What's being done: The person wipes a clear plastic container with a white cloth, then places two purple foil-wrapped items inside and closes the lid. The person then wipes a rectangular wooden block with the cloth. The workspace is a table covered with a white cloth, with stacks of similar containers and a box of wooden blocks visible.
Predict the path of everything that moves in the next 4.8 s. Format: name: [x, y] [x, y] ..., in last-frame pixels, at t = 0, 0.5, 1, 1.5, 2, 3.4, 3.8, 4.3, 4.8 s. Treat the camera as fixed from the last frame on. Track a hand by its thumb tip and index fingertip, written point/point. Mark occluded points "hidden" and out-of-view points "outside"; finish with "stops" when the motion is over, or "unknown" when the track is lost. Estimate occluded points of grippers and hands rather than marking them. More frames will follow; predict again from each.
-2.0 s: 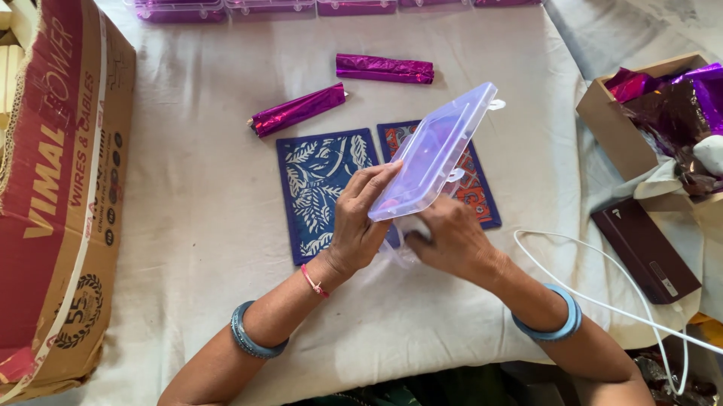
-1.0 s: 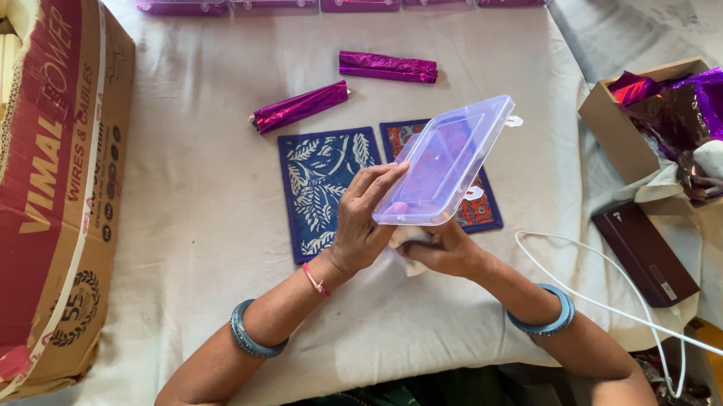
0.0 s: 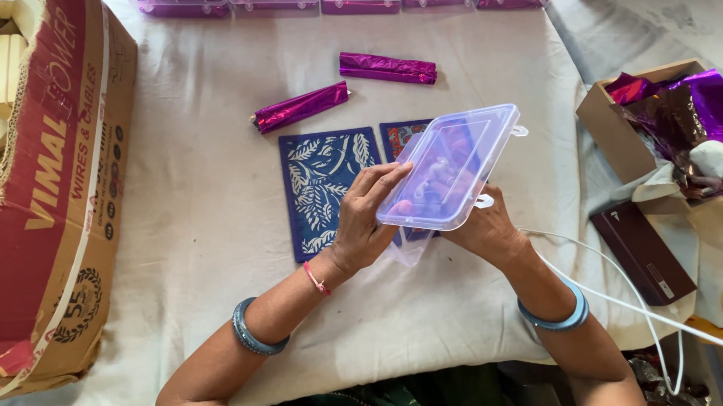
white wiping cloth: [438, 186] [435, 180] [441, 172] [436, 171] hidden [417, 246] [427, 191] [418, 259] [419, 251]
left hand: [410, 203]/[409, 162] [404, 202]/[404, 160] [400, 204]/[402, 160] [401, 205]/[402, 159] [398, 199]/[404, 158] [398, 206]/[401, 163] [406, 208]/[409, 169] [403, 217]/[411, 170] [401, 212]/[409, 169]
right hand: [427, 211]/[421, 192] [432, 227]/[420, 214] [429, 243]/[407, 222] [427, 238]/[402, 221] [442, 197]/[441, 184] [419, 256]/[398, 238] [417, 208]/[430, 160] [416, 249]/[399, 230] [433, 252]/[409, 249]

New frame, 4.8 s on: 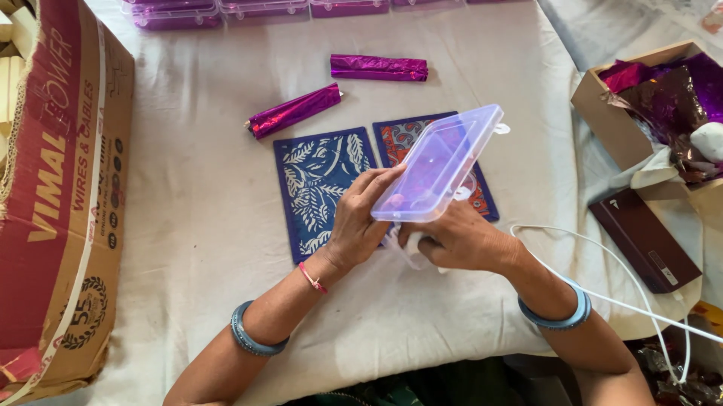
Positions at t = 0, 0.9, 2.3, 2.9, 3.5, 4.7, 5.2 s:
clear plastic hinged container: [432, 178] [427, 175] [428, 173] [427, 174] [425, 174] [420, 176] [394, 151]
white wiping cloth: [416, 245] [402, 233] [402, 229] [401, 229] [400, 228] [439, 181] [521, 141]
left hand: [395, 207]/[401, 163] [394, 203]/[397, 162] [389, 203]/[396, 159] [388, 205]/[396, 161] [390, 203]/[397, 161] [388, 184]/[394, 150] [354, 141]/[369, 141]
right hand: [430, 245]/[405, 243] [411, 237]/[388, 219] [411, 233]/[388, 216] [409, 233]/[387, 215] [409, 233]/[387, 215] [442, 187]/[427, 171] [516, 132]/[527, 114]

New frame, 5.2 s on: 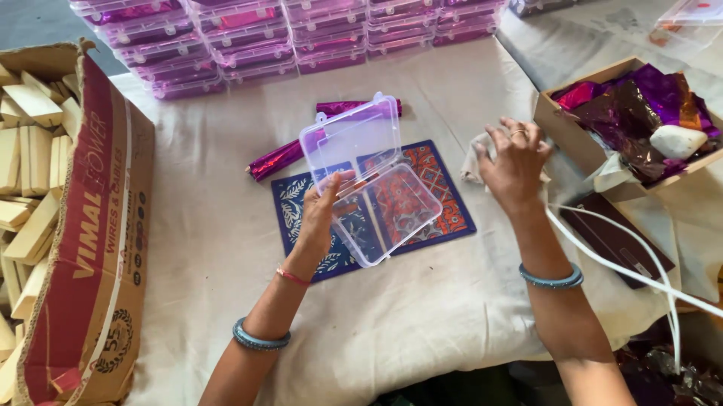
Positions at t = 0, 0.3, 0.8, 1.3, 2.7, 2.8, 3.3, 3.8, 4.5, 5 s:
clear plastic hinged container: [373, 180] [374, 179] [381, 173] [382, 166] [391, 175] stops
purple foil-wrapped stick: [287, 155] [287, 155] [287, 155] [287, 155] [330, 185] [363, 184] [379, 190] [382, 192] [391, 190] [394, 186]
left hand: [337, 176]/[353, 175] [340, 166]/[356, 169] [362, 202]/[333, 174] [365, 202]/[335, 172] [352, 199]/[346, 181] [350, 202]/[347, 180] [353, 203]/[333, 168] [358, 198]/[357, 187] [358, 199]/[354, 186] [363, 197]/[364, 177]
right hand: [482, 153]/[488, 136] [415, 183]/[418, 172] [424, 178]/[426, 177] [366, 173]/[361, 163] [351, 189]/[338, 168] [381, 189]/[373, 169] [400, 197]/[394, 180] [399, 200]/[390, 184] [419, 189]/[417, 175] [416, 181]/[421, 176]

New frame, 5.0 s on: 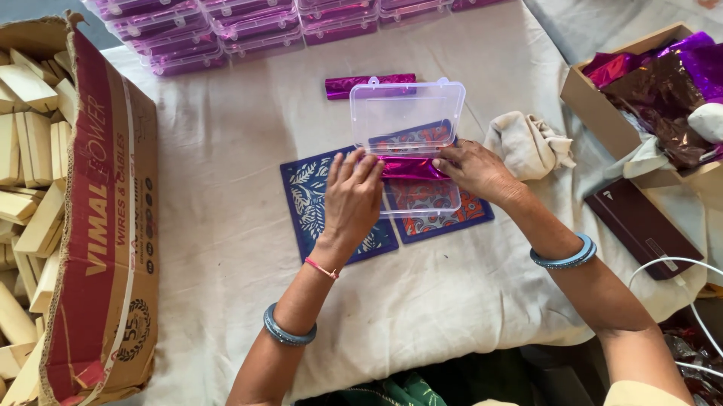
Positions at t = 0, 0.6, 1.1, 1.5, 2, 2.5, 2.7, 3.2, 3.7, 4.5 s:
clear plastic hinged container: [409, 153] [409, 153] [409, 153] [415, 161] [412, 161] [412, 171] [412, 170] [415, 177] [414, 181] [411, 182]
purple foil-wrapped bar: [371, 86] [371, 86] [371, 86] [371, 86] [371, 88] [372, 88] [372, 90] [446, 59] [454, 219] [417, 192]
left hand: [379, 181]/[380, 159] [382, 187]/[377, 166] [382, 187]/[376, 172] [380, 183]/[377, 171] [379, 184]/[377, 172] [377, 182]/[375, 170] [378, 183]/[375, 171] [379, 182]/[378, 171] [377, 183]/[375, 167] [369, 177]/[363, 160]
right hand: [436, 162]/[439, 157] [436, 164]/[448, 159] [439, 176]/[444, 156] [468, 148]/[459, 143] [405, 83]/[403, 70] [391, 87]/[394, 74] [395, 91]/[395, 79] [470, 71]/[473, 60] [484, 240]/[477, 216] [436, 201]/[436, 182]

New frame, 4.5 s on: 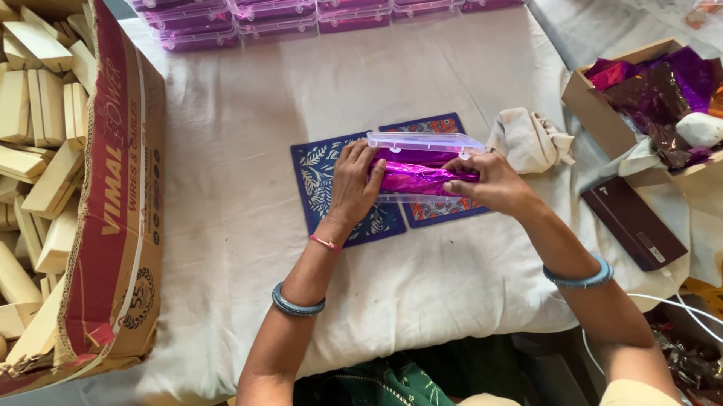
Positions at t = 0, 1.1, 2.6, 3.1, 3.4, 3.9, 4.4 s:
purple foil-wrapped bar: [425, 179] [420, 178] [420, 177] [417, 168] [421, 167] [422, 166] [415, 166]
left hand: [382, 160]/[376, 145] [387, 171]/[384, 170] [385, 172]/[375, 156] [377, 162]/[368, 152] [376, 160]/[373, 153] [375, 162]/[378, 154] [385, 170]/[386, 162]
right hand: [445, 187]/[445, 169] [456, 186]/[452, 173] [447, 160]/[466, 163] [446, 158]/[454, 143] [445, 162]/[453, 141] [440, 193]/[436, 183] [421, 191]/[423, 167]

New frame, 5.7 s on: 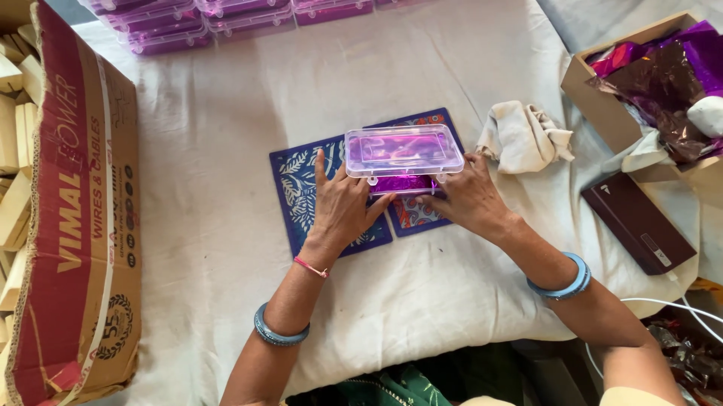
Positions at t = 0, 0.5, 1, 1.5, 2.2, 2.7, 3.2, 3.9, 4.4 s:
left hand: [395, 195]/[378, 167] [394, 192]/[373, 176] [394, 193]/[379, 174] [390, 198]/[375, 173] [372, 178]/[370, 168] [374, 177]/[371, 165] [375, 178]/[380, 168] [385, 191]/[393, 160] [384, 195]/[384, 174]
right hand: [421, 202]/[431, 175] [423, 202]/[427, 165] [456, 180]/[471, 165] [437, 192]/[429, 163] [444, 165]/[470, 156] [420, 182]/[410, 170] [410, 181]/[411, 169] [419, 191]/[409, 167] [418, 190]/[407, 169]

